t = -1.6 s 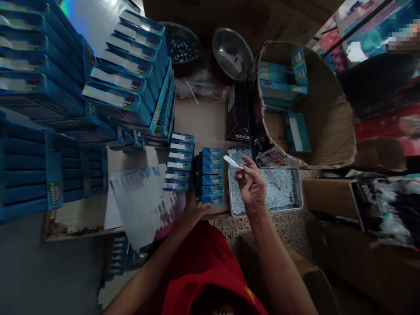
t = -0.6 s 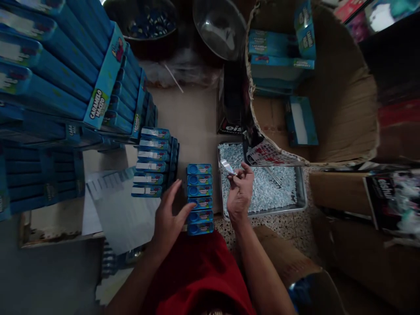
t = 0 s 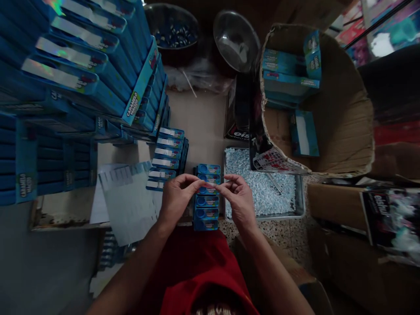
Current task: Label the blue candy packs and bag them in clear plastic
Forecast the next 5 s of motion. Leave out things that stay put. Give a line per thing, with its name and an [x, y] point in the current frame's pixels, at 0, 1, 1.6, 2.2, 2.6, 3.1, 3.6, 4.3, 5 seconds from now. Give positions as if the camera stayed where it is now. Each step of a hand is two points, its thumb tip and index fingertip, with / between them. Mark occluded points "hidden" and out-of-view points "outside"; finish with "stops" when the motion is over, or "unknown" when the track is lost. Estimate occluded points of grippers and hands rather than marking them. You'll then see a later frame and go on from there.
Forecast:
sheet of holographic stickers: [130, 203] [130, 203] [130, 203] [136, 207] [140, 210] [136, 210] [133, 211] [130, 211] [131, 205]
holographic sticker strip: [210, 185] [201, 169] [208, 170] stops
holographic sticker strip: hidden hidden hidden hidden hidden hidden hidden [130, 184] [133, 216]
left hand: [205, 180]/[201, 183] [195, 167]/[197, 169] [147, 192]/[150, 186] unknown
right hand: [218, 186]/[226, 177] [212, 167]/[218, 159] [217, 177]/[227, 166] [142, 183]/[139, 172] [142, 177]/[140, 176] [131, 181]/[129, 176] [129, 193]/[130, 191] [126, 192]/[130, 194] [133, 222]/[144, 225]

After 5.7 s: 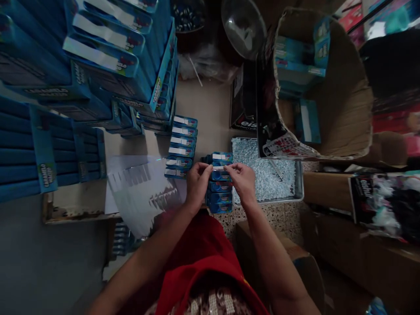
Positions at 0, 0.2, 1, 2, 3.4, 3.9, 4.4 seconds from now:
sheet of holographic stickers: [146, 197] [146, 197] [146, 197] [146, 197] [147, 202] [144, 205] [142, 207]
holographic sticker strip: hidden hidden [232, 182] [218, 176] stops
left hand: [211, 166]/[210, 169] [209, 164]/[209, 167] [207, 174]/[204, 173] [209, 173]/[207, 177] [143, 171]/[147, 171] [143, 173]/[145, 176] [142, 173]/[144, 176]
right hand: [224, 166]/[225, 171] [224, 164]/[225, 169] [237, 160]/[243, 164] [226, 172]/[234, 167] [154, 179]/[147, 168] [155, 188]/[146, 178] [150, 186]/[149, 179]

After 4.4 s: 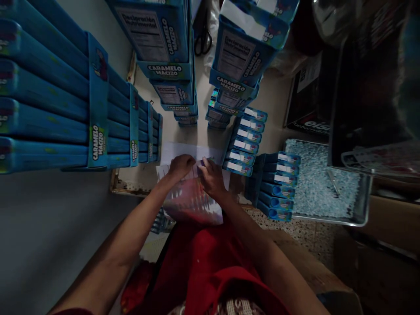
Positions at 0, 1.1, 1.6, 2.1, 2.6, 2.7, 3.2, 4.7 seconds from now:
sheet of holographic stickers: [191, 193] [189, 194] [192, 193] [193, 192] [194, 192] [193, 193] [189, 188] [189, 177]
holographic sticker strip: hidden hidden hidden hidden hidden hidden [199, 170] [230, 184]
left hand: [193, 161]/[193, 164] [193, 163]/[192, 165] [193, 162]/[193, 163] [193, 158]/[192, 160] [193, 159]/[193, 161] [193, 159]/[193, 161] [193, 159]/[192, 160] [226, 188]/[224, 199]
right hand: [200, 175]/[199, 168] [198, 177]/[197, 174] [199, 177]/[196, 174] [202, 181]/[204, 178] [198, 170]/[197, 166] [198, 170]/[196, 171] [203, 164]/[201, 166] [238, 183]/[238, 185]

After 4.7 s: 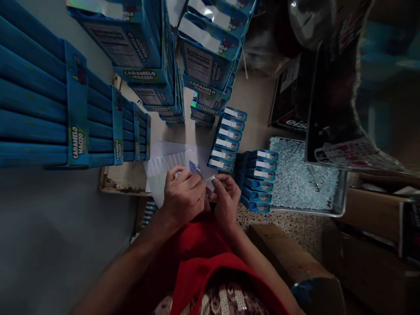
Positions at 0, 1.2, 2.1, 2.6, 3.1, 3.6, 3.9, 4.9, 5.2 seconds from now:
holographic sticker strip: [208, 179] [191, 183] [202, 182] [186, 188] [189, 194] [239, 203] [256, 186] [255, 184] [259, 185]
holographic sticker strip: hidden [194, 202] [235, 181] [210, 213] [211, 210] [257, 223] [269, 201] hidden hidden
left hand: [204, 183]/[201, 193] [187, 185]/[184, 192] [190, 188]/[186, 192] [179, 190]/[171, 198] [182, 194]/[175, 202] [233, 198]/[225, 204] [252, 183]/[245, 188] [248, 181]/[240, 185] [270, 199]/[263, 194]
right hand: [214, 178]/[216, 181] [193, 181]/[198, 182] [224, 175]/[226, 185] [198, 203]/[199, 182] [199, 192]/[199, 191] [253, 202]/[254, 209] [268, 186]/[269, 193] [264, 183]/[275, 185] [283, 180]/[289, 190]

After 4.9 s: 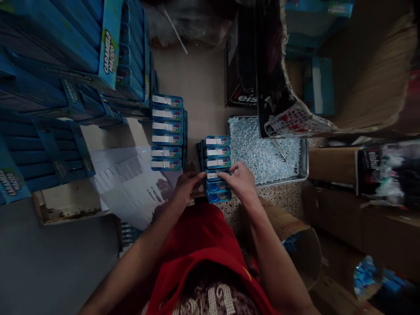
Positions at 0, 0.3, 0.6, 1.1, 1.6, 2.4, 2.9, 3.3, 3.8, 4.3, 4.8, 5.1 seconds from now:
sheet of holographic stickers: [133, 186] [133, 186] [133, 186] [133, 186] [133, 186] [133, 186] [133, 186] [133, 186] [143, 190] [141, 196] stops
holographic sticker strip: hidden hidden [221, 200] [225, 198] [216, 200] [212, 190] [212, 189] stops
left hand: [205, 173]/[200, 179] [217, 193]/[215, 186] [221, 196]/[220, 195] [219, 206]/[214, 194] [210, 198]/[208, 201] [203, 189]/[201, 194] [203, 188]/[202, 192] [203, 186]/[196, 186] [141, 162]/[135, 159] [135, 161]/[139, 163] [134, 163]/[138, 164] [136, 164]/[139, 167]
right hand: [220, 172]/[232, 171] [228, 169]/[239, 176] [219, 173]/[229, 182] [227, 168]/[228, 181] [218, 175]/[222, 185] [225, 186]/[228, 174] [224, 183]/[230, 172] [221, 184]/[232, 177] [163, 211]/[162, 211] [147, 169]/[139, 158] [145, 176]/[145, 171] [143, 170]/[141, 162]

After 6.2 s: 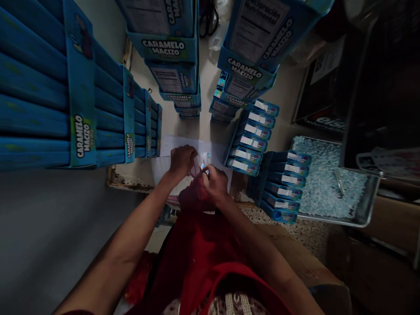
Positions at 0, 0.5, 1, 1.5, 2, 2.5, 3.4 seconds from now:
tray of six blue candy packs: [290, 186] [290, 186] [290, 186] [290, 186] [290, 186] [288, 186] [290, 131]
sheet of holographic stickers: [192, 186] [191, 174] stops
holographic sticker strip: [297, 157] [297, 157] [297, 157] [297, 157] [297, 157] [300, 155] [329, 77]
holographic sticker strip: [295, 168] [295, 168] [295, 168] [295, 168] [295, 168] [296, 167] [310, 96]
holographic sticker strip: [291, 179] [291, 179] [291, 179] [291, 179] [291, 179] [291, 177] [296, 115]
holographic sticker strip: [287, 192] [287, 192] [287, 192] [287, 192] [287, 192] [285, 190] [282, 133]
holographic sticker strip: [283, 205] [283, 205] [283, 205] [283, 205] [283, 205] [282, 202] [270, 151]
holographic sticker strip: [203, 168] [226, 195] [269, 219] [279, 214] [278, 213] [278, 213] [261, 168]
holographic sticker strip: [206, 157] [235, 223] [279, 242] [296, 240] [310, 238] [310, 224] [310, 189]
left hand: [194, 152]/[195, 155] [215, 185]/[218, 185] [268, 221]/[257, 215] [276, 212]/[268, 212] [264, 194]/[251, 186] [293, 192]/[274, 178] unknown
right hand: [204, 173]/[202, 171] [237, 205]/[236, 208] [287, 226]/[280, 227] [291, 214]/[286, 218] [307, 221]/[298, 210] [297, 202]/[283, 203] [332, 159]/[295, 163]

